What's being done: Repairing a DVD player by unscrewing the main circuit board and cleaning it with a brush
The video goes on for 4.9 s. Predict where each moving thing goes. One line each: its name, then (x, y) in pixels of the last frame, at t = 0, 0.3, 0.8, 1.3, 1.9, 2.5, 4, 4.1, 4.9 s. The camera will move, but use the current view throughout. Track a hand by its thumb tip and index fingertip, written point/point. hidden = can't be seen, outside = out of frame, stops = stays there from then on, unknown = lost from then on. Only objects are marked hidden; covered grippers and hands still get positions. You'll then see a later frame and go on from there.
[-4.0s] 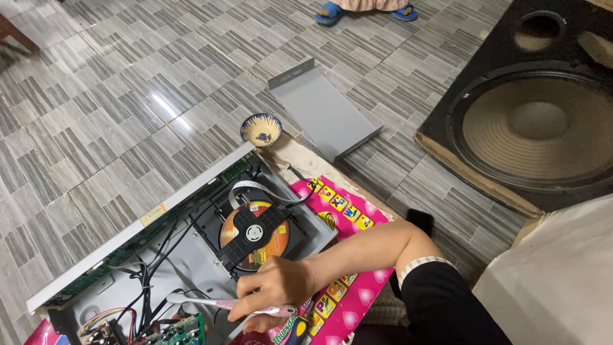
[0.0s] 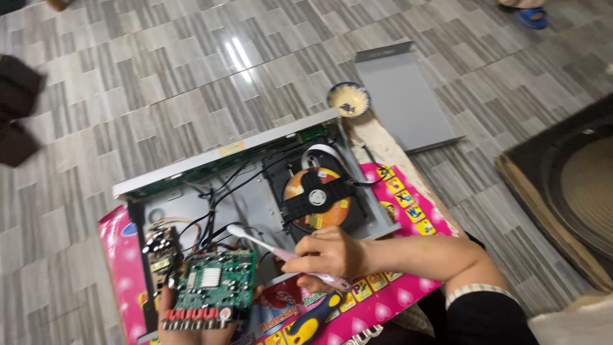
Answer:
green circuit board: hidden (215, 287) (217, 286) (226, 292) (226, 294) (229, 296) stops
pink and white toothbrush: (286, 256) (286, 260) (288, 260) (279, 258) (278, 264) (289, 270) (305, 281) (280, 279) (267, 290)
right hand: (297, 278)/(287, 266) (297, 282)/(288, 270) (298, 282)/(287, 270) (300, 275)/(288, 257) (302, 269)/(286, 265) (314, 272)/(295, 275) (323, 297)/(313, 290) (302, 309)/(289, 291) (290, 310)/(278, 299)

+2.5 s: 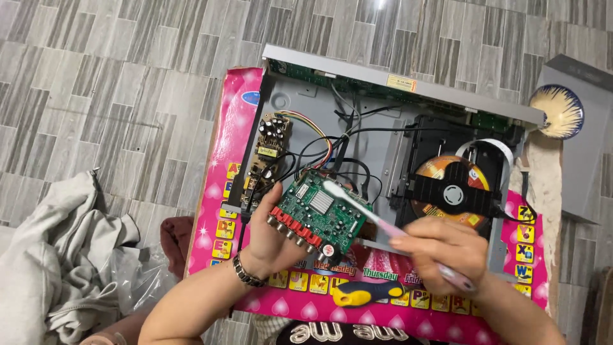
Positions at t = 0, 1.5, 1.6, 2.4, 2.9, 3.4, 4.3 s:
pink and white toothbrush: (396, 233) (423, 260) (395, 239) (378, 239) (373, 231) (373, 240) (485, 239)
left hand: (282, 184)/(331, 185) (277, 183)/(322, 183) (279, 184)/(323, 183) (274, 181)/(331, 179) (273, 182)/(332, 183) (274, 182)/(330, 180) (270, 174)/(318, 172)
right hand: (420, 254)/(403, 243) (443, 292)/(421, 272) (410, 283)/(392, 254) (404, 278)/(376, 252) (400, 273)/(373, 248) (402, 271)/(375, 256) (506, 333)/(476, 287)

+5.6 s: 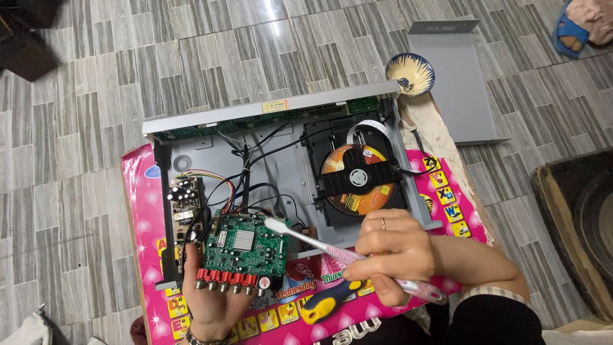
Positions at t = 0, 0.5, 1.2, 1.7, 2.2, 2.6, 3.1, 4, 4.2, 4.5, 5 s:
pink and white toothbrush: (350, 258) (349, 258) (348, 260) (348, 261) (347, 262) (346, 261) (282, 264) (285, 269) (317, 277) (311, 276) (277, 264)
left hand: (191, 244)/(233, 220) (191, 242)/(234, 219) (193, 242)/(237, 219) (192, 243)/(234, 220) (193, 243)/(231, 221) (191, 241)/(233, 220) (192, 254)/(242, 230) (191, 254)/(242, 227) (189, 255)/(239, 224) stops
right hand: (369, 274)/(349, 271) (366, 274)/(346, 271) (365, 277)/(346, 273) (367, 276)/(345, 273) (365, 280)/(344, 275) (367, 280)/(345, 274) (314, 295)/(291, 273) (317, 287)/(296, 280) (331, 288)/(317, 292) (327, 289)/(311, 289) (311, 267)/(287, 269)

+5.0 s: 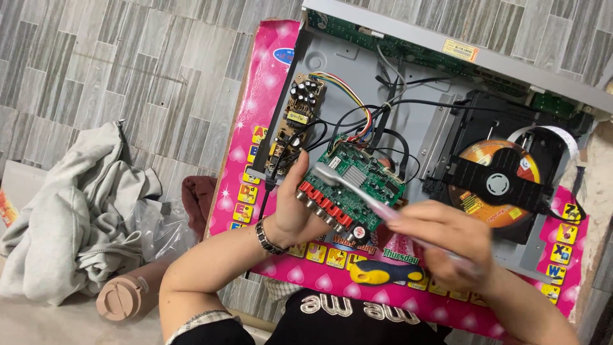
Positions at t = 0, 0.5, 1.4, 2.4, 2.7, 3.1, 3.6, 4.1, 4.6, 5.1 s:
pink and white toothbrush: (391, 217) (439, 226) (411, 220) (414, 214) (425, 214) (446, 208) (506, 233) (479, 228) (475, 234) (492, 271)
left hand: (307, 149)/(368, 154) (304, 151)/(366, 153) (303, 153)/(363, 157) (304, 154)/(363, 158) (304, 154)/(363, 157) (300, 151)/(360, 159) (296, 149)/(356, 154) stops
right hand: (424, 241)/(402, 228) (463, 238)/(431, 235) (446, 235)/(413, 228) (443, 230)/(414, 219) (445, 232)/(419, 219) (475, 226)/(452, 208) (519, 243)/(496, 224) (498, 245)/(482, 231) (508, 265)/(491, 240) (522, 311)/(488, 283)

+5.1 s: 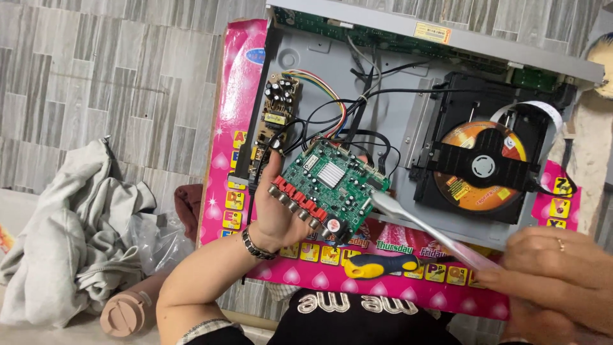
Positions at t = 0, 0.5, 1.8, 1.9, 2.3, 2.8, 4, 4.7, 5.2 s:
green circuit board: (328, 186) (329, 185) (327, 183) (327, 184) (331, 186) (331, 191) (344, 202) (347, 203) (341, 195)
pink and white toothbrush: (479, 264) (463, 252) (447, 259) (436, 262) (462, 278) (426, 271) (476, 223) (433, 214) (412, 235)
left hand: (276, 151)/(339, 152) (275, 149)/(338, 151) (273, 150)/(335, 153) (274, 151)/(336, 154) (279, 151)/(341, 154) (279, 154)/(340, 159) (299, 161)/(344, 178) (302, 161)/(343, 184) (293, 158)/(344, 161)
right hand: (509, 304)/(475, 276) (485, 298)/(452, 262) (500, 329)/(446, 276) (487, 328)/(436, 278) (479, 308)/(458, 293) (466, 322)/(432, 287) (558, 220)/(538, 209) (482, 249)/(457, 227) (453, 263)/(423, 242)

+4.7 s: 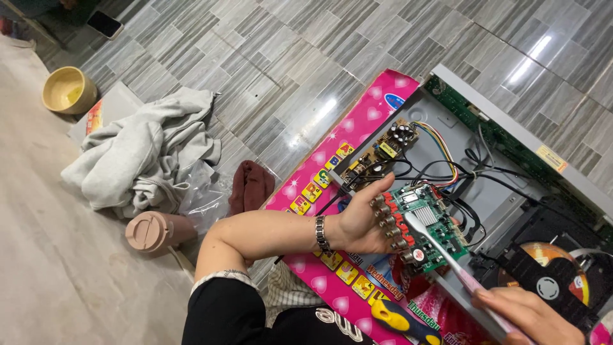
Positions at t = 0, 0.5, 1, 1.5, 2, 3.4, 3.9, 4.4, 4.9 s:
green circuit board: (422, 226) (421, 216) (416, 215) (416, 215) (418, 214) (413, 205) (410, 206) stops
pink and white toothbrush: (466, 279) (472, 277) (500, 291) (471, 262) (471, 264) (454, 248) (454, 245) (452, 253) (460, 246)
left hand: (394, 175)/(427, 208) (392, 169)/(437, 190) (389, 171)/(435, 187) (391, 175)/(436, 186) (391, 169)/(436, 196) (391, 167)/(433, 184) (389, 168)/(429, 186) stops
right hand: (506, 329)/(485, 300) (510, 314)/(478, 288) (578, 328)/(506, 296) (506, 306)/(468, 276) (516, 294)/(471, 274) (477, 287)/(449, 260) (468, 285)/(444, 257) (474, 299)/(445, 266) (475, 280)/(455, 258)

